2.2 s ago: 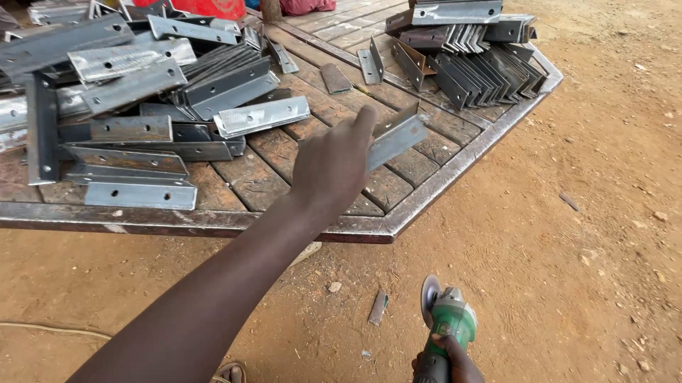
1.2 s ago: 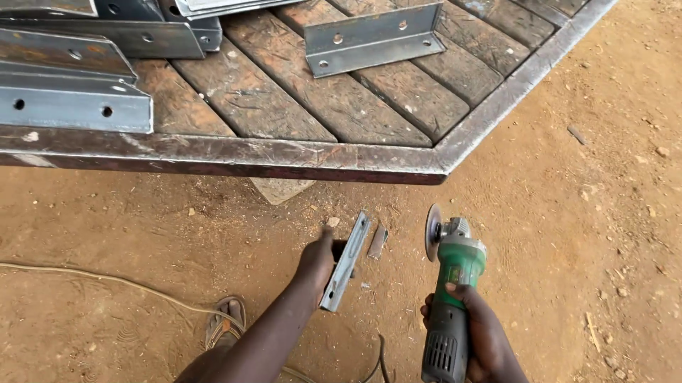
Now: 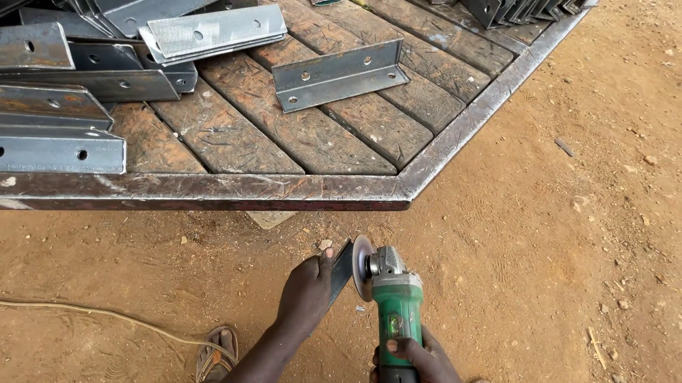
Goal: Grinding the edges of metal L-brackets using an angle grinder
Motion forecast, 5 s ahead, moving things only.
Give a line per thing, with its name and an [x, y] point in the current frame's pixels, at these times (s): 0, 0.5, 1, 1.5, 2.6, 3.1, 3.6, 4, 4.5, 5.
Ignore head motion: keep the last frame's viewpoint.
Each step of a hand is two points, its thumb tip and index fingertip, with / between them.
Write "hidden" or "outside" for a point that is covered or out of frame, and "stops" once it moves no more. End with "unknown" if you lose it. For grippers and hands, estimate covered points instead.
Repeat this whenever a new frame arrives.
green angle grinder: [396, 309] [397, 310] [400, 322] [399, 331] [393, 339] [407, 325] [423, 321] [413, 321] [418, 312] [417, 305]
steel L-bracket with holes: [335, 279] [337, 280] [334, 281] [328, 282] [335, 297] [323, 290] [339, 300] [338, 298] stops
left hand: [330, 250]/[328, 285] [331, 250]/[333, 284] [327, 248]/[327, 287] [319, 246]/[324, 287] [331, 255]/[335, 283] [315, 252]/[340, 272] [361, 274]/[357, 289] [353, 266]/[358, 287] [356, 266]/[355, 282] [356, 266]/[355, 280]
right hand: [390, 345]/[391, 331] [392, 345]/[391, 331] [397, 343]/[386, 339] [397, 347]/[382, 343] [385, 354]/[384, 337] [400, 338]/[400, 323] [421, 325]/[404, 329] [408, 330]/[407, 324] stops

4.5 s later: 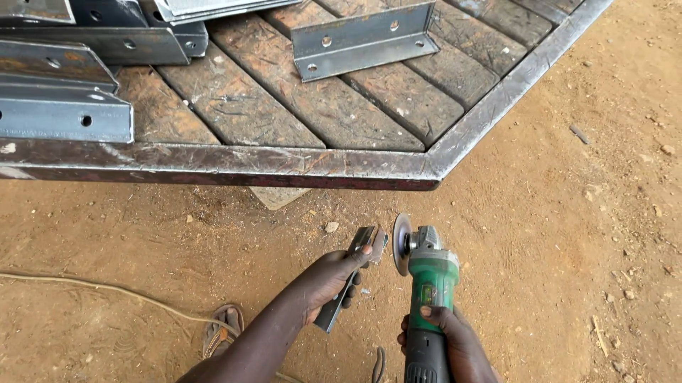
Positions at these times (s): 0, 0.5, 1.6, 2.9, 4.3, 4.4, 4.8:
green angle grinder: [430, 298] [429, 291] [411, 327] [411, 329] [391, 330] [397, 326] [442, 312]
steel L-bracket with holes: [351, 278] [349, 278] [340, 278] [330, 280] [323, 267] [326, 270] [339, 280]
left hand: [369, 250]/[367, 266] [369, 249]/[366, 264] [339, 239]/[342, 242] [334, 234]/[330, 258] [327, 231]/[328, 232] [331, 233]/[337, 234] [347, 242]/[348, 247]
right hand: [424, 311]/[417, 311] [422, 310]/[417, 309] [422, 327]/[389, 326] [422, 337]/[391, 334] [383, 372]/[386, 325] [385, 358]/[393, 328] [428, 323]/[435, 308]

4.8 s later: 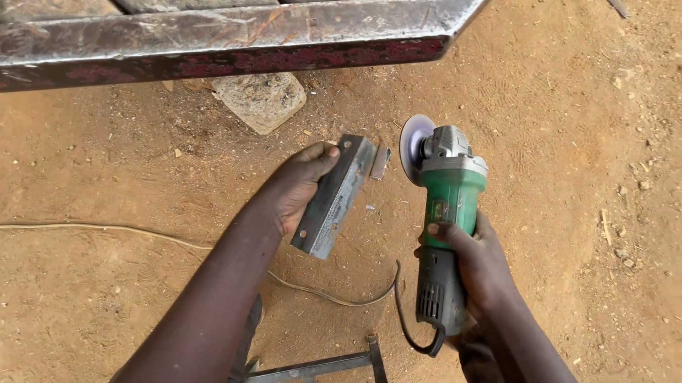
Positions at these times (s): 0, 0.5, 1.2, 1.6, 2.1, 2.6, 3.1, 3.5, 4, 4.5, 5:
green angle grinder: [449, 218] [406, 252] [392, 253] [383, 258] [374, 260] [379, 268] [386, 259] [378, 253] [388, 247] [383, 255] [373, 258]
steel L-bracket with holes: [335, 196] [284, 144] [285, 147] [275, 154] [276, 153] [266, 139] [245, 149] [261, 166] [269, 162] [259, 154] [269, 158]
left hand: [339, 153]/[341, 160] [262, 108]/[263, 114] [268, 112]/[260, 111] [253, 119]/[247, 121] [255, 116]/[249, 117] [226, 110]/[239, 116] [206, 101]/[218, 103] [212, 116]/[236, 132] [216, 118]/[240, 127] [203, 131]/[224, 129] [217, 130]/[233, 133]
right hand: [433, 231]/[441, 215] [424, 252]/[383, 255] [405, 258]/[369, 260] [384, 275]/[366, 271] [366, 295]/[367, 254] [376, 300]/[377, 277] [377, 278]/[381, 264] [366, 285]/[386, 261] [372, 280]/[394, 250] [388, 277]/[362, 275] [381, 283]/[353, 278]

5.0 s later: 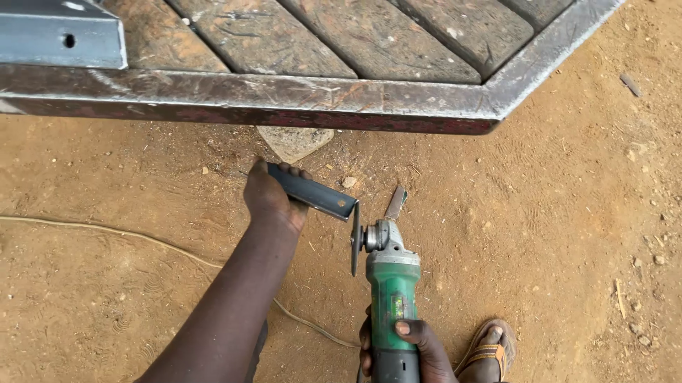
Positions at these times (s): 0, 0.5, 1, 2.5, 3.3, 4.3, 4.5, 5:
green angle grinder: [392, 300] [392, 297] [394, 297] [400, 295] [393, 303] [408, 289] [414, 285] [408, 296]
steel L-bracket with holes: [305, 190] [304, 191] [304, 189] [310, 198] [298, 194] [305, 194] [305, 193] [295, 174]
left hand: [262, 160]/[278, 165] [264, 161]/[273, 161] [267, 159]/[275, 160] [272, 162]/[284, 166] [259, 163]/[275, 163] [272, 158]/[280, 161] [270, 152]/[279, 155] [268, 126]/[282, 129]
right hand: [399, 327]/[369, 317] [399, 331]/[368, 317] [398, 329]/[371, 317] [399, 327]/[381, 310] [392, 343]/[376, 320] [393, 317]/[411, 302] [396, 309]/[418, 290] [408, 331]/[404, 289]

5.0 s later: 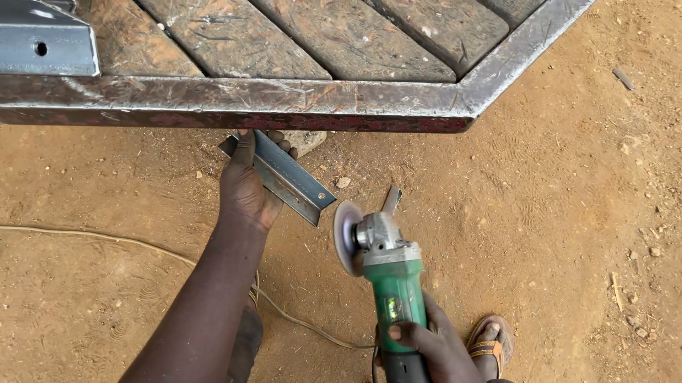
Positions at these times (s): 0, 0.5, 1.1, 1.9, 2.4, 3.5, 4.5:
green angle grinder: [395, 296] [372, 311] [387, 301] [393, 302] [388, 298] [436, 272] [440, 270]
steel L-bracket with holes: [279, 177] [287, 178] [277, 178] [291, 186] [292, 185] [359, 225] [348, 222]
left hand: [249, 130]/[264, 133] [257, 133]/[273, 141] [247, 131]/[260, 133] [256, 140]/[264, 147] [254, 153]/[260, 149] [363, 205]/[356, 247] [333, 178]/[368, 223]
right hand: [396, 330]/[393, 289] [372, 357]/[359, 304] [383, 315]/[382, 315] [413, 319]/[368, 317] [386, 322]/[379, 318] [418, 284]/[427, 274] [422, 275]/[433, 267]

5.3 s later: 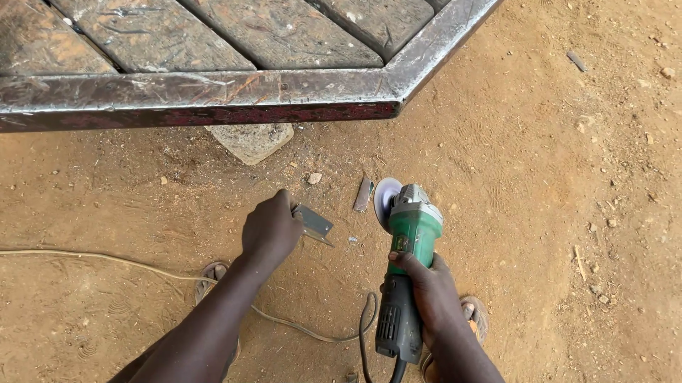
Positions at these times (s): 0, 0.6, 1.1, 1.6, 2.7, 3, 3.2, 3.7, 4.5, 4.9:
green angle grinder: [407, 259] [440, 248] [431, 246] [392, 261] [358, 274] [380, 260] [388, 271] [360, 278] [359, 280] [356, 283]
steel L-bracket with holes: [300, 219] [322, 171] [324, 198] [271, 186] [276, 198] [282, 195] [273, 185] [251, 174] [267, 193] [256, 182]
left hand: [298, 215]/[295, 216] [310, 206]/[332, 178] [339, 200]/[340, 206] [271, 170]/[273, 176] [268, 178]/[270, 182] [269, 177]/[276, 176] [263, 161]/[267, 165] [232, 157]/[237, 158] [252, 176]/[259, 180] [239, 174]/[243, 172]
right hand: [395, 255]/[401, 256] [428, 242]/[432, 245] [418, 244]/[424, 247] [370, 275]/[394, 269] [346, 304]/[374, 276] [366, 287]/[396, 267] [370, 283]/[387, 275] [356, 303]/[350, 292] [360, 299]/[340, 302] [358, 304]/[344, 308]

